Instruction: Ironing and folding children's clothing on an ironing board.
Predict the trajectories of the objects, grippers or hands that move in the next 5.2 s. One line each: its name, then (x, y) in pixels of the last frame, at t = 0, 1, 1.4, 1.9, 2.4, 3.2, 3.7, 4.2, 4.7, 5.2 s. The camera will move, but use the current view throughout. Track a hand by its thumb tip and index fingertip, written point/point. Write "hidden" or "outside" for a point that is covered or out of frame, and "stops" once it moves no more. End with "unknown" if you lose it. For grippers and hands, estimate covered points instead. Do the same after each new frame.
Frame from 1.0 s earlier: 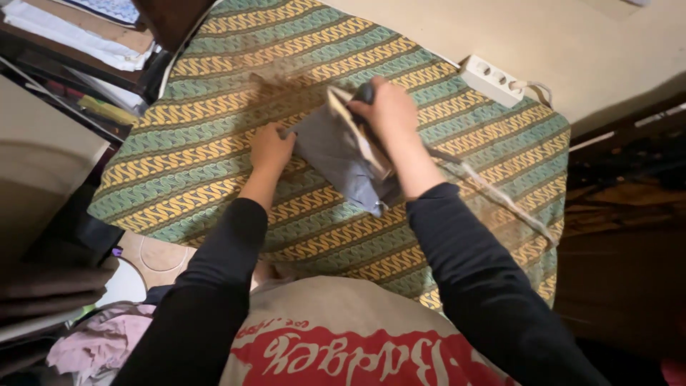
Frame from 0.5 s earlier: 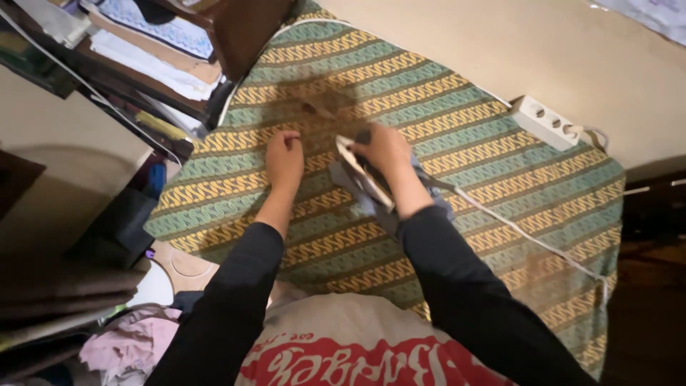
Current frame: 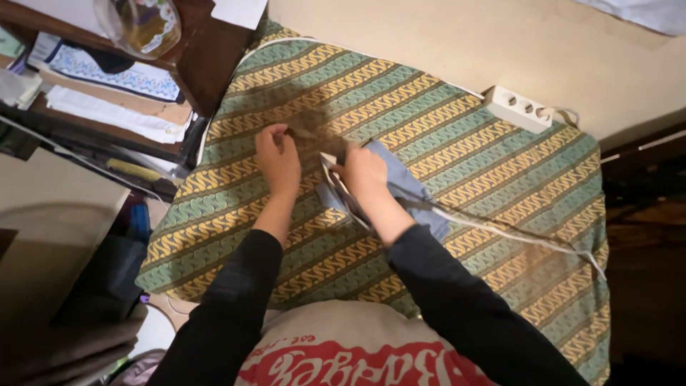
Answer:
clothes iron: (349, 189) (460, 187) (493, 184) (513, 171) stops
folded gray-blue children's pants: (398, 186) (377, 192) (365, 188) (369, 180) (407, 172) (602, 270) outside outside outside outside
left hand: (285, 137)/(283, 130) (334, 175)/(325, 167) (326, 182)/(320, 182) (366, 190)/(366, 190) (313, 168)/(352, 163) (550, 225)/(557, 218) (683, 283)/outside outside outside outside
right hand: (331, 167)/(353, 156) (444, 170)/(469, 165) (439, 194)/(444, 174) (412, 190)/(405, 200) (460, 182)/(489, 163) outside outside outside outside outside

